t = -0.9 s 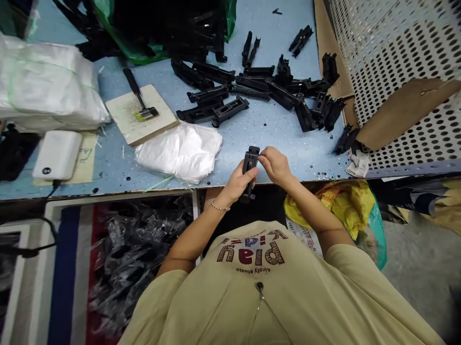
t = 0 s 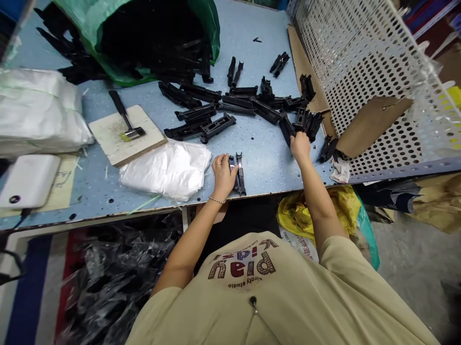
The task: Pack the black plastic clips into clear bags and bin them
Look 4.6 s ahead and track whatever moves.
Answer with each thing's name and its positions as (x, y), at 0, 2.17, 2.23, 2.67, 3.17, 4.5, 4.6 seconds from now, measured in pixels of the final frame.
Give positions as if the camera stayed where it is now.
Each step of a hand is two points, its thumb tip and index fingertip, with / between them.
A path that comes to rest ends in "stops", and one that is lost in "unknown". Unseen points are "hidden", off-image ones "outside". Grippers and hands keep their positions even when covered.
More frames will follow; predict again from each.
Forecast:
black plastic clip: (288, 129) (212, 168) (214, 169) (229, 170) (248, 171) stops
black plastic clip: (267, 112) (267, 112) (257, 107) (252, 132) (259, 140) (212, 179) hidden
left hand: (239, 165)/(232, 155) (222, 172)/(212, 153) (219, 170)/(213, 155) (236, 162)/(234, 147) (258, 130)/(261, 134) unknown
right hand: (292, 135)/(294, 136) (235, 134)/(240, 152) (245, 122)/(248, 133) (269, 132)/(266, 130) (272, 145)/(272, 145) (223, 205)/(233, 201) (221, 187)/(229, 187)

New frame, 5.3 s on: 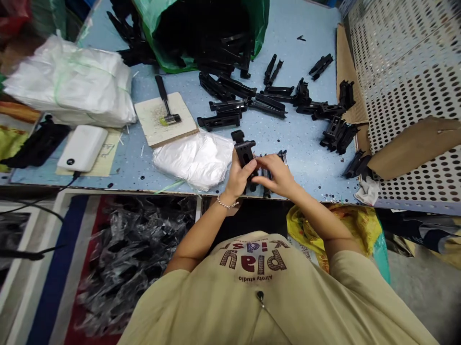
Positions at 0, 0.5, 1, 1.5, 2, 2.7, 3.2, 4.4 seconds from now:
black plastic clip: (245, 157) (244, 178) (250, 175) (254, 174) (252, 173) stops
black plastic clip: (269, 105) (269, 105) (269, 105) (268, 116) (258, 169) (227, 184) (229, 174) (215, 128)
left hand: (254, 159)/(250, 150) (249, 166)/(249, 168) unknown
right hand: (254, 172)/(253, 160) (258, 172)/(256, 176) (255, 147)/(252, 150) (274, 117)/(268, 129) (278, 165)/(273, 160) (242, 206)/(246, 203) (241, 193)/(242, 181) (221, 141)/(219, 149)

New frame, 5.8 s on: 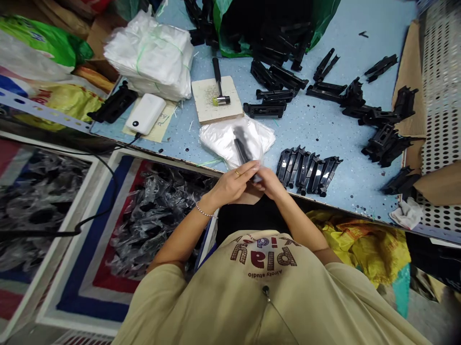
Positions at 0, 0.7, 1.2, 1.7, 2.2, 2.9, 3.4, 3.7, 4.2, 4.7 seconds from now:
black plastic clip: (301, 170) (301, 170) (301, 170) (301, 170) (301, 170) (301, 170) (301, 170) (297, 167) (283, 157) (272, 118)
black plastic clip: (287, 166) (285, 151) (294, 135) (274, 111) (271, 120) (246, 147) hidden hidden hidden hidden
right hand: (250, 165)/(249, 172) (299, 144)/(286, 138) (305, 140)/(305, 132) (280, 121)/(270, 132) (268, 130)/(267, 138) (248, 171)/(251, 167) (272, 170)/(267, 165) (308, 166)/(292, 158) (278, 172)/(285, 152) (279, 134)/(271, 137)

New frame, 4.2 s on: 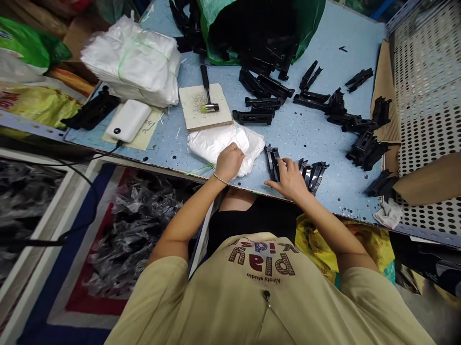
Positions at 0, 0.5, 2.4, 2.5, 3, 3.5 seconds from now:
black plastic clip: (305, 173) (305, 173) (287, 170) (286, 170) (273, 136) (258, 142)
black plastic clip: (273, 163) (261, 127) hidden hidden hidden hidden
clear plastic bag: hidden hidden hidden (232, 153) (235, 151) (226, 141)
left hand: (243, 156)/(243, 160) (236, 152)/(237, 151) (221, 176)/(221, 179) (232, 169)/(232, 171) (237, 149)/(235, 153) (218, 151)/(227, 133)
right hand: (269, 177)/(276, 157) (268, 141)/(261, 144) (285, 181)/(293, 163) (285, 182)/(294, 168) (278, 139)/(265, 144) (262, 149)/(253, 153)

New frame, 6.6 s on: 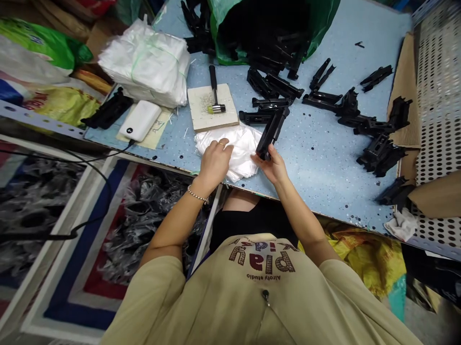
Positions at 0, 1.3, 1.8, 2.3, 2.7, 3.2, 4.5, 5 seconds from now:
black plastic clip: (254, 117) (274, 122) (280, 180) (288, 183) (284, 179) (288, 180) (303, 190) (303, 190)
black plastic clip: (349, 102) (349, 102) (349, 102) (349, 102) (349, 102) (352, 106) hidden (299, 175)
black plastic clip: (357, 122) (357, 122) (357, 122) (357, 122) (357, 122) (357, 122) (357, 122) (326, 130)
right hand: (269, 145)/(265, 149) (279, 132)/(280, 133) (296, 178)/(289, 173) (304, 174)/(293, 187) (277, 202)/(287, 199) (348, 117)/(351, 105) (305, 145)/(296, 149) (318, 150)/(316, 145)

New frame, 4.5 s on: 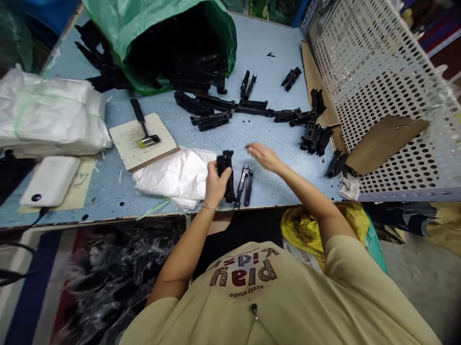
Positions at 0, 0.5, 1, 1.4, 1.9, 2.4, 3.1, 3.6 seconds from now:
black plastic clip: (287, 116) (260, 124) (244, 189) (239, 192) (235, 191) (227, 179) (240, 192) hidden
black plastic clip: (253, 107) (253, 107) (253, 107) (253, 107) (253, 107) (253, 107) (225, 154) (236, 178)
right hand: (249, 150)/(244, 155) (262, 150)/(261, 146) (252, 177)/(255, 169) (248, 164)/(255, 177) (245, 177)/(255, 176) (235, 207)/(244, 207) (246, 157)/(243, 153) (247, 168)/(248, 181)

